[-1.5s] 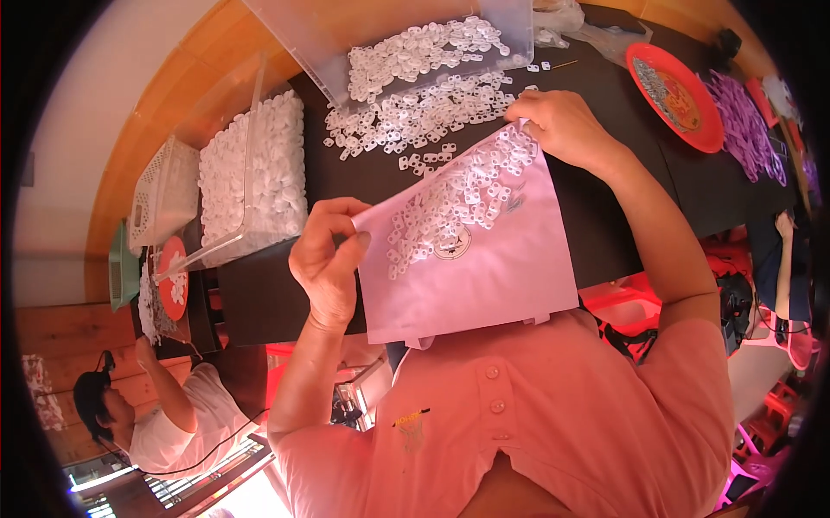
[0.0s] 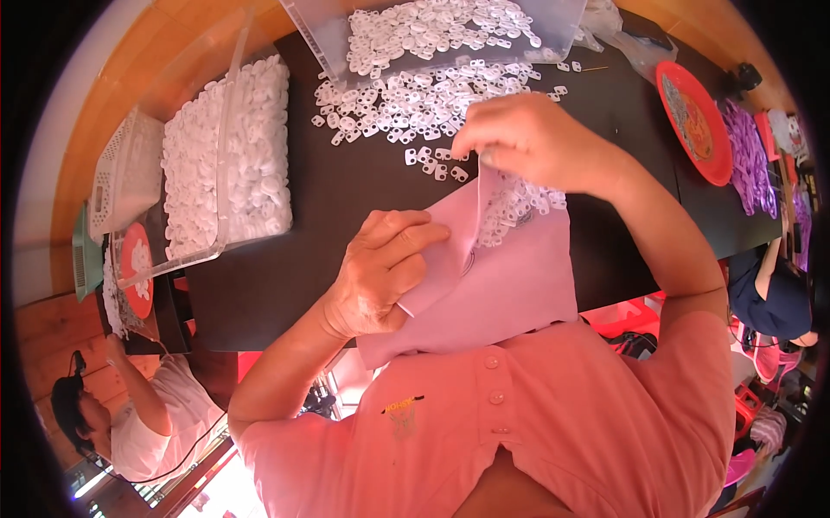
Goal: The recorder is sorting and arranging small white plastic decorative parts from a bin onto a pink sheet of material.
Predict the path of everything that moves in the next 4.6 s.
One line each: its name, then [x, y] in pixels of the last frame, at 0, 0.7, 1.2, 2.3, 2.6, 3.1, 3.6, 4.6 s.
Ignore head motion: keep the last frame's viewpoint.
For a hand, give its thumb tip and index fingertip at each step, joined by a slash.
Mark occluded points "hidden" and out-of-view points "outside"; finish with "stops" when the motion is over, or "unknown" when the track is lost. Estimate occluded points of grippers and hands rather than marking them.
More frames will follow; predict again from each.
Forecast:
pink fabric bag sheet: [477, 269] [481, 267] [488, 259] [476, 234] [473, 226] stops
left hand: [416, 294]/[399, 274] [411, 294]/[397, 275] [431, 294]/[405, 271] [391, 182]/[410, 150] [403, 177]/[415, 154] [397, 181]/[410, 156] [331, 138]/[321, 110] [340, 112]/[326, 84]
right hand: [486, 155]/[468, 148] [436, 162]/[427, 159] [539, 125]/[537, 118] [539, 118]/[547, 110] [551, 94]/[557, 90] [582, 70]/[576, 63] [568, 78]/[565, 77] [556, 67]/[549, 62]

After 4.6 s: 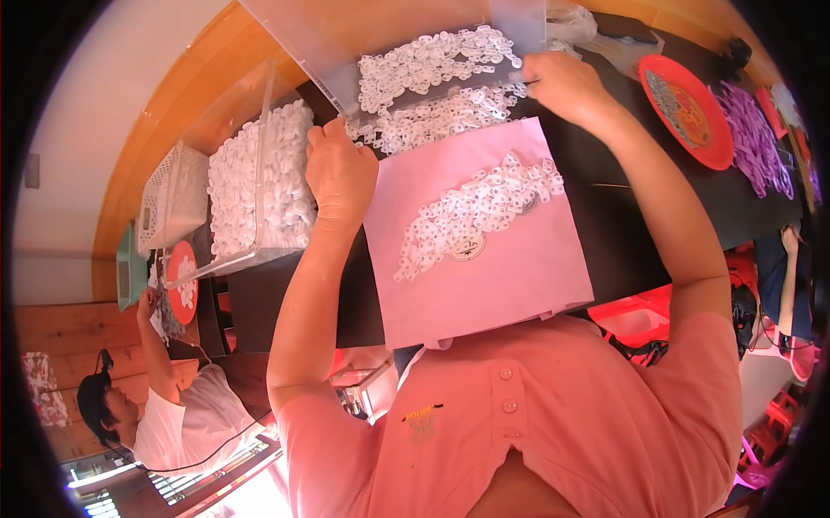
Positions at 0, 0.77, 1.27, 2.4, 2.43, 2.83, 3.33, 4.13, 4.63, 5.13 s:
large translucent plastic bin: [409, 41] [409, 41] [408, 36] [425, 70] [424, 75] [414, 104] [420, 112] [408, 106] [392, 99] [391, 103]
pile of small white plastic parts: [431, 62] [431, 62] [431, 62] [443, 91] [441, 94] [436, 121] [441, 129] [470, 159] [482, 168] [478, 174]
left hand: [357, 146]/[344, 124] [399, 152]/[396, 143] [351, 136]/[323, 119] [346, 131]/[350, 142] [346, 137]/[351, 147] [333, 173]/[336, 181] [332, 181]/[337, 193] [336, 195]/[328, 184] [356, 210]/[330, 187] [375, 215]/[357, 192]
right hand: [538, 83]/[532, 81] [516, 104]/[499, 94] [538, 51]/[555, 33] [552, 29]/[554, 3] [555, 34]/[556, 7] [558, 57]/[551, 24] [570, 72]/[548, 28] [544, 71]/[537, 37] [526, 64]/[524, 34] [521, 72]/[517, 45]

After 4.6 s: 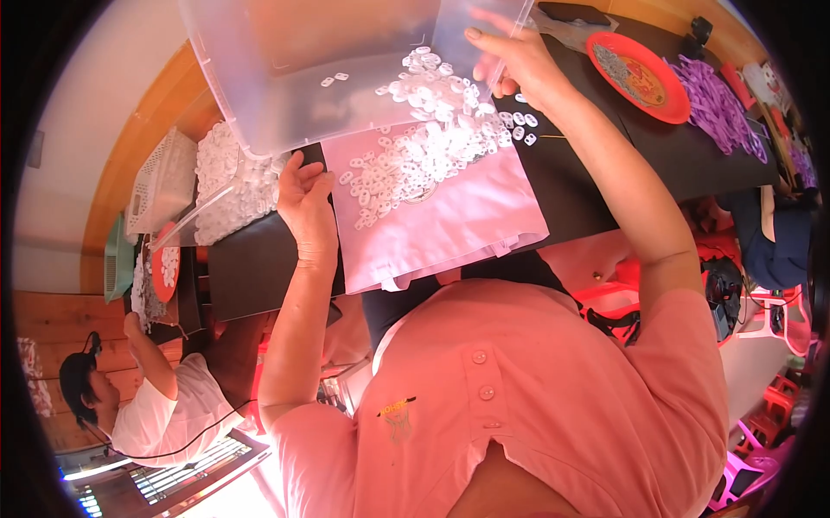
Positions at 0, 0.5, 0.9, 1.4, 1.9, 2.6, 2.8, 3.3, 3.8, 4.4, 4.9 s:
large translucent plastic bin: [350, 58] [353, 61] [333, 61] [315, 40] outside outside outside outside outside [366, 4] [366, 12]
crumpled clear plastic bag: hidden hidden hidden hidden [431, 51] [501, 9] [525, 13] stops
pile of small white plastic parts: [438, 129] [436, 137] [425, 147] [431, 154] stops
left hand: [326, 173]/[305, 155] [343, 179]/[329, 159] [348, 181]/[332, 162] [349, 181]/[335, 160] [390, 82]/[378, 48] outside [474, 15]/outside [410, 60]/[401, 49] [486, 90]/[482, 66] [443, 104]/[425, 78] [357, 97]/[336, 86]
right hand: [467, 34]/[471, 15] [464, 42]/[466, 26] [440, 53]/[442, 32] [421, 11]/outside outside outside outside outside outside outside [459, 3]/[471, 5]

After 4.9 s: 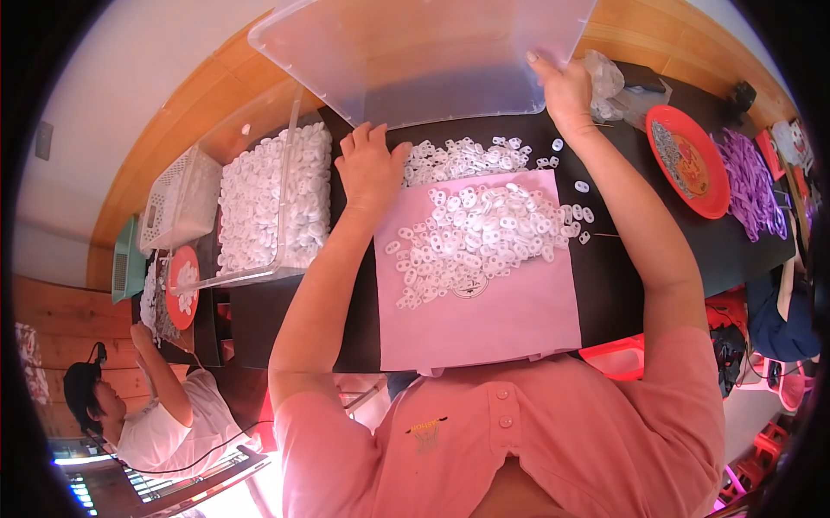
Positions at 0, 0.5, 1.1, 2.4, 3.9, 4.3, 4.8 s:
large translucent plastic bin: [428, 54] [422, 61] [439, 77] [434, 108] stops
pile of small white plastic parts: [477, 236] [477, 236] [477, 236] [477, 236] [463, 224] [461, 215] [482, 212]
left hand: [404, 148]/[382, 129] [404, 153]/[389, 143] [391, 183]/[384, 162] [413, 179]/[404, 151] [456, 238]/[428, 187] [453, 229]/[428, 181] [440, 225]/[442, 201]
right hand: [527, 57]/[537, 58] [523, 57]/[531, 52] [528, 71]/[535, 71] [540, 152]/[535, 136] [482, 214]/[461, 182] [475, 210]/[456, 180] [565, 189]/[552, 179]

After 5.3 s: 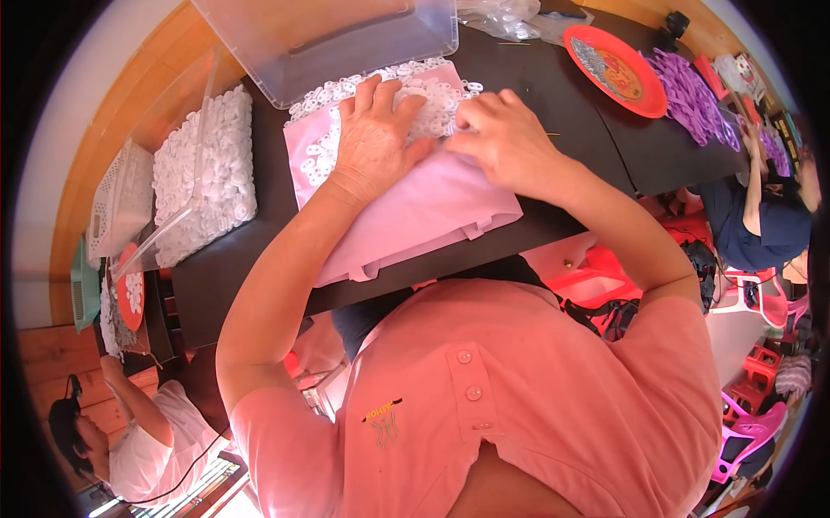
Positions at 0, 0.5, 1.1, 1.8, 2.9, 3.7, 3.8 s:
left hand: [426, 140]/[420, 101] [437, 130]/[430, 87] [416, 118]/[406, 95] [415, 109]/[400, 92] [417, 195]/[434, 173] [424, 192]/[429, 175] [424, 193]/[430, 176]
right hand: [473, 149]/[463, 147] [483, 167]/[466, 158] [474, 140]/[451, 128] [470, 154]/[450, 148] [485, 169]/[464, 154] [488, 167]/[469, 159] [488, 168]/[470, 161]

